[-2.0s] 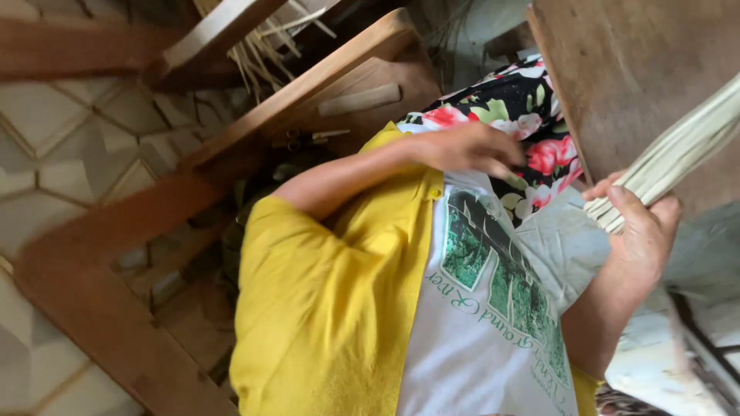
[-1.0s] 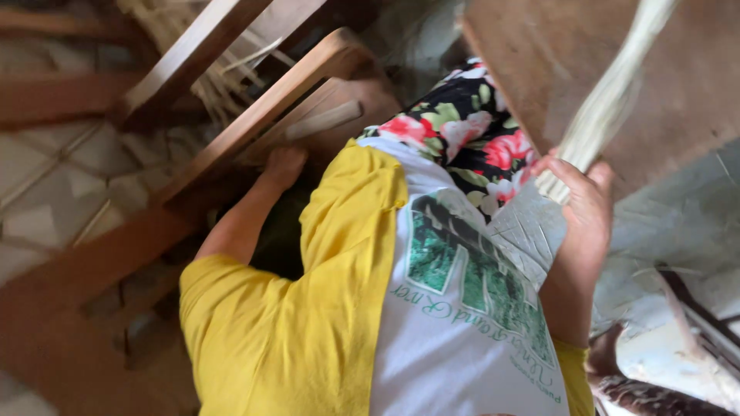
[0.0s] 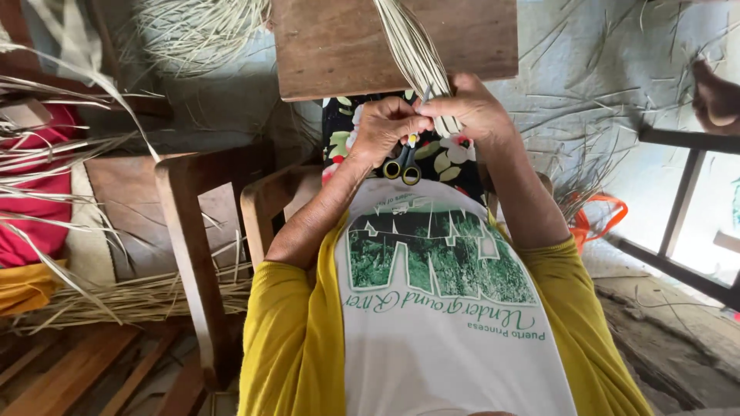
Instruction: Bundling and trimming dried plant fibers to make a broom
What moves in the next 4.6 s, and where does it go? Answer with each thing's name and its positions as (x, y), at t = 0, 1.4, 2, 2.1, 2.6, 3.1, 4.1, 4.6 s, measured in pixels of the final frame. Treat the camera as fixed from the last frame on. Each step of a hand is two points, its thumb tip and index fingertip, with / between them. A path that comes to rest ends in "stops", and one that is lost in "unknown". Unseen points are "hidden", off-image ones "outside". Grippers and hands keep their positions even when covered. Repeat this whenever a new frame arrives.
bundle of dried plant fibers: (414, 52) (388, 66) (409, 66) (409, 65) (426, 59) (428, 54) (468, 52) (420, 41)
black-handled scissors: (409, 146) (352, 53) (378, 39) (381, 36) (400, 22) (405, 26) (450, 34) (456, 70)
left hand: (428, 121)/(420, 122) (394, 59)/(356, 50) (409, 55)/(374, 43) (410, 54)/(377, 44) (424, 43)/(392, 23) (434, 41)/(399, 33) (470, 53)/(435, 42) (461, 104)/(442, 89)
right hand: (418, 111)/(417, 105) (427, 103)/(441, 81) (445, 110)/(461, 79) (443, 105)/(454, 83) (486, 67)/(492, 54) (487, 76)/(514, 50) (471, 111)/(463, 122) (472, 116)/(462, 127)

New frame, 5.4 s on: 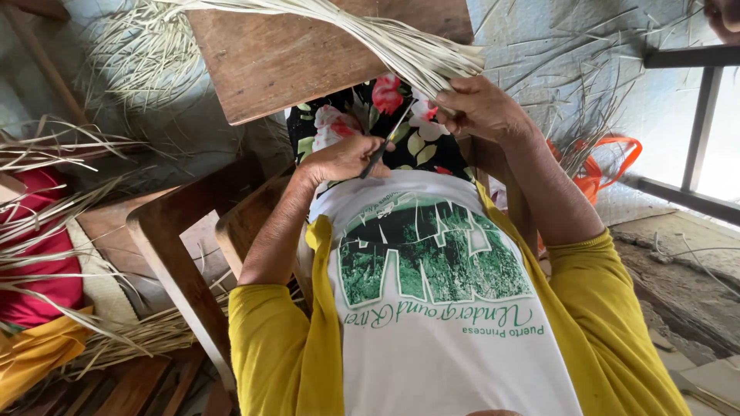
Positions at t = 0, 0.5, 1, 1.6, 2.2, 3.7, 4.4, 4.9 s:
bundle of dried plant fibers: (353, 27) (347, 30) (346, 35) (349, 33) (345, 37) (339, 41) stops
black-handled scissors: (387, 141) (393, 136) (405, 124) (409, 120) (407, 119) (414, 115) stops
left hand: (390, 172)/(390, 154) (391, 167)/(394, 148) (399, 152)/(396, 140) (401, 145)/(404, 139) (399, 146)/(394, 138) (403, 140)/(398, 136) (413, 146)/(405, 137) (415, 144)/(407, 134)
right hand: (436, 99)/(457, 105) (435, 101)/(442, 112) (428, 106)/(440, 121) (432, 99)/(446, 113) (431, 103)/(447, 118) (429, 99)/(454, 120) (427, 101)/(446, 117) (431, 104)/(444, 120)

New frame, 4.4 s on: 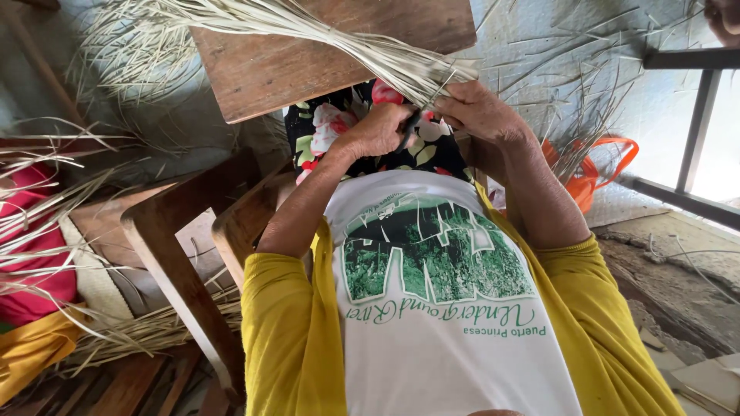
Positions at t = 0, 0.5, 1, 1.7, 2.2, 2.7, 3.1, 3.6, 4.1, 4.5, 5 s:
bundle of dried plant fibers: (345, 42) (346, 41) (348, 45) (402, 47) (415, 44) (358, 56) (344, 44) (348, 39) (346, 45) stops
black-handled scissors: (419, 112) (421, 111) (423, 110) (388, 9) (414, 14) (371, 35) (368, 37) (367, 23) (382, 138) (387, 163) (403, 142)
left hand: (416, 144)/(407, 135) (417, 142)/(410, 132) (422, 140)/(413, 138) (403, 32)/(399, 13) (424, 40)/(430, 17) (394, 54)/(383, 32) (395, 55)/(382, 29) (391, 42)/(379, 20) (398, 174)/(391, 157) (390, 196)/(378, 183) (411, 182)/(393, 166)
right hand: (431, 100)/(451, 116) (435, 102)/(449, 120) (439, 103)/(446, 117) (453, 114)/(454, 119) (592, 144)/(586, 154) (585, 95)/(588, 86) (455, 97)/(457, 89) (432, 119)/(459, 104) (438, 112)/(456, 119) (441, 105)/(452, 116) (436, 105)/(444, 114)

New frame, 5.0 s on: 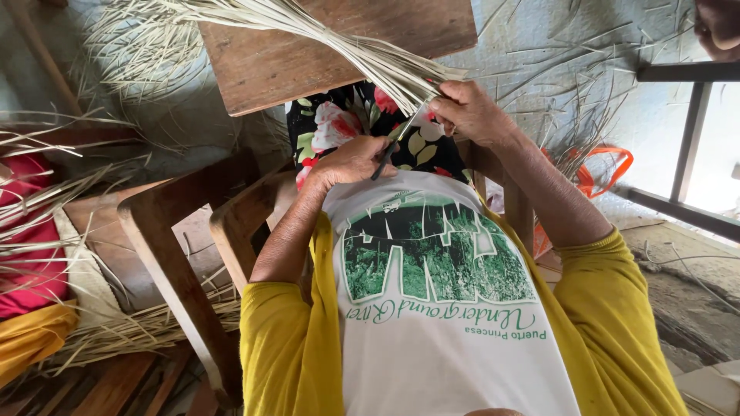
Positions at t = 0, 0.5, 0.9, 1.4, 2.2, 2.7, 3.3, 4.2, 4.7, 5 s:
black-handled scissors: (397, 139) (405, 124) (407, 121) (408, 118) (412, 115) (414, 116) (422, 108) (359, 46) (363, 36) (353, 40)
left hand: (403, 178)/(387, 163) (412, 158)/(403, 145) (412, 156)/(400, 137) (398, 144)/(397, 135) (408, 148)/(396, 139) (406, 149)/(399, 140) (402, 137)/(401, 134) (375, 70)/(373, 42) (394, 62)/(378, 37) (384, 67)/(371, 42)
right hand: (430, 103)/(438, 112) (425, 104)/(430, 115) (422, 106)/(426, 117) (422, 98)/(425, 113) (422, 105)/(424, 117) (423, 108)/(424, 119) (432, 104)/(449, 112) (446, 101)/(464, 110) (517, 132)/(522, 136) (539, 90)/(543, 82)

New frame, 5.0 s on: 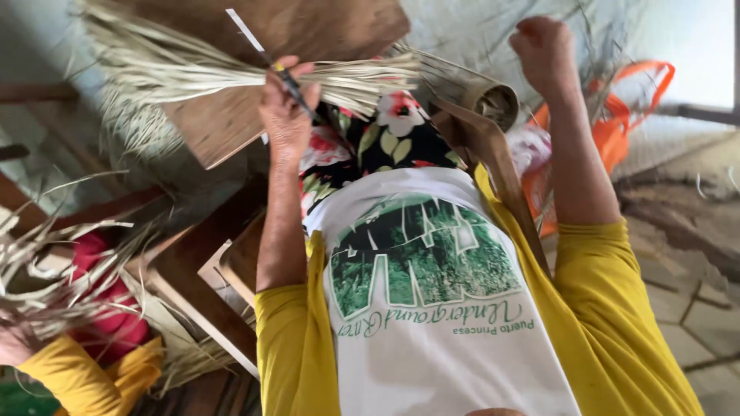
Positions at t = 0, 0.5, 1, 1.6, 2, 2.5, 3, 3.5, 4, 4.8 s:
bundle of dried plant fibers: (272, 77) (270, 77) (268, 90) (283, 88) (286, 84) (290, 84) (283, 83) (283, 87) (276, 83) (298, 61)
black-handled scissors: (277, 68) (279, 71) (244, 108) (238, 91) (240, 89) (240, 89) (240, 85) (237, 88) (238, 87) (247, 61)
left hand: (319, 83)/(296, 64) (317, 84)/(295, 63) (288, 110)/(271, 102) (284, 71)/(263, 74) (284, 68)/(265, 81) (285, 69)/(268, 83) (283, 68)/(269, 69) (281, 71)/(271, 76) (281, 68)/(271, 73) (297, 50)/(271, 49)
right hand: (511, 41)/(515, 30) (393, 64)/(384, 51) (363, 139)/(380, 148) (380, 129)/(396, 132) (397, 132)/(402, 118) (403, 132)/(408, 135) (371, 134)/(374, 148) (372, 117)/(367, 104) (378, 114)/(380, 114) (383, 126)/(384, 131)

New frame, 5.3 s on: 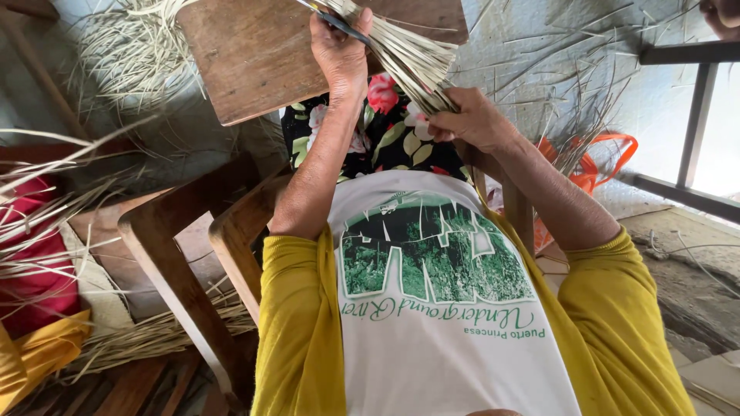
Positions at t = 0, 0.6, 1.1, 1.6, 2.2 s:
bundle of dried plant fibers: (372, 29) (369, 32) (355, 28) (343, 38) (343, 38)
black-handled scissors: (324, 15) (332, 22) (398, 60) (386, 122) (376, 157)
left hand: (368, 13)/(342, 13) (365, 26)/(346, 21) (418, 81)/(401, 56) (395, 157)/(382, 131) (370, 182)/(364, 169)
right hand: (428, 119)/(431, 118) (433, 106)/(441, 118) (431, 99)/(436, 118) (427, 119)/(437, 123) (443, 101)/(456, 101)

